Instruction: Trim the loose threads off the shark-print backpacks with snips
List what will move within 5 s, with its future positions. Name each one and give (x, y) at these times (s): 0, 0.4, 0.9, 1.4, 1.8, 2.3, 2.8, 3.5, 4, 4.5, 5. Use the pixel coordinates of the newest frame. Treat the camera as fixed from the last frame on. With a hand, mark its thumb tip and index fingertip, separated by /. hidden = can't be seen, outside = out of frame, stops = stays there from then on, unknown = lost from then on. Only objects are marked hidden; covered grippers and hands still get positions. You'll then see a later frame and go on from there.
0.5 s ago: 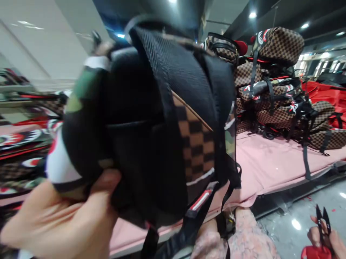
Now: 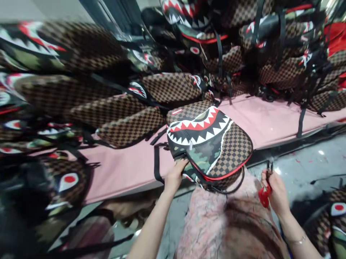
shark-print checkered and camo backpack: (208, 144) (207, 143) (206, 143) (207, 143) (207, 143) (205, 143) (201, 144) (187, 150) (181, 163) (184, 163) (186, 162)
black thread snips with red ribbon: (269, 175) (254, 183) (239, 192) (228, 190) (224, 188) (252, 183) (246, 171) (193, 194) (216, 160) (215, 163) (218, 163)
left hand: (182, 170)/(189, 161) (193, 191)/(194, 185) (214, 192)/(216, 190) (206, 195)/(208, 197) (208, 194)/(210, 197) (219, 188)/(218, 178) (193, 166)/(193, 158) (168, 185)/(166, 190) (155, 188)/(153, 190) unknown

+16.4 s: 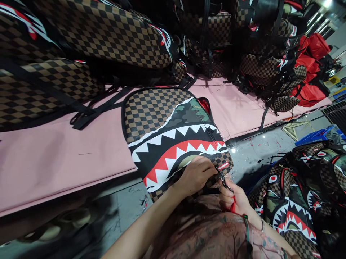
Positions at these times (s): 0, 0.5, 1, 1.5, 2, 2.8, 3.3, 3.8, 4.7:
shark-print checkered and camo backpack: (174, 144) (180, 145) (183, 146) (183, 145) (182, 146) (182, 147) (180, 145) stops
black thread snips with red ribbon: (224, 180) (238, 162) (237, 160) (235, 161) (235, 161) (227, 165) (239, 155) (236, 156) (233, 157)
left hand: (212, 170)/(217, 173) (223, 187)/(234, 185) (214, 183)/(220, 180) (213, 182)/(218, 179) (211, 183)/(216, 179) (209, 183)/(214, 179) (212, 181)/(216, 176) stops
right hand: (228, 180)/(222, 186) (243, 163)/(239, 159) (239, 162)/(235, 159) (238, 162)/(235, 160) (237, 162)/(233, 161) (230, 167)/(224, 167) (239, 156)/(238, 157) (236, 157)/(235, 158) (231, 160)/(230, 161)

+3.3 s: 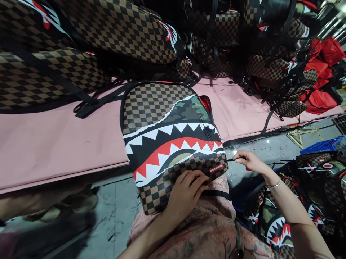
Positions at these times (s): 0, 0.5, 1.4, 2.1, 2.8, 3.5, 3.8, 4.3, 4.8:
black thread snips with red ribbon: (236, 158) (232, 159) (229, 160) (227, 160) (223, 162) (221, 164) (222, 166) (216, 129) (203, 107)
left hand: (203, 184)/(208, 179) (202, 184)/(208, 179) (203, 185)/(208, 180) (202, 185)/(208, 180) (202, 186)/(208, 181) (202, 186)/(208, 181) (201, 186)/(207, 182) (199, 182)/(205, 178) (191, 106)/(193, 107)
right hand: (235, 160)/(234, 161) (232, 161)/(231, 161) (226, 163)/(225, 164) (224, 165)/(223, 165) (222, 165)/(220, 167) (221, 166)/(220, 167) (220, 166)/(219, 167) (216, 130)/(214, 128) (204, 108)/(204, 107)

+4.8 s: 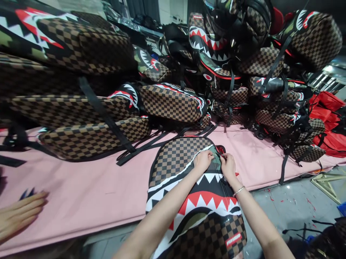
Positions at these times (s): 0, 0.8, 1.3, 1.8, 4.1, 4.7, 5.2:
shark-print checkered and camo backpack: (195, 201) (193, 198) (191, 196) (191, 196) (220, 189) (222, 188) (225, 188)
black thread snips with red ribbon: (222, 155) (221, 158) (218, 158) (216, 159) (270, 209) (209, 249) (223, 245)
right hand: (223, 157)/(223, 155) (222, 160)/(222, 157) (220, 161)/(219, 158) (219, 161)/(217, 159) (271, 200)/(264, 202) (214, 255)/(200, 250) (218, 244)/(214, 239)

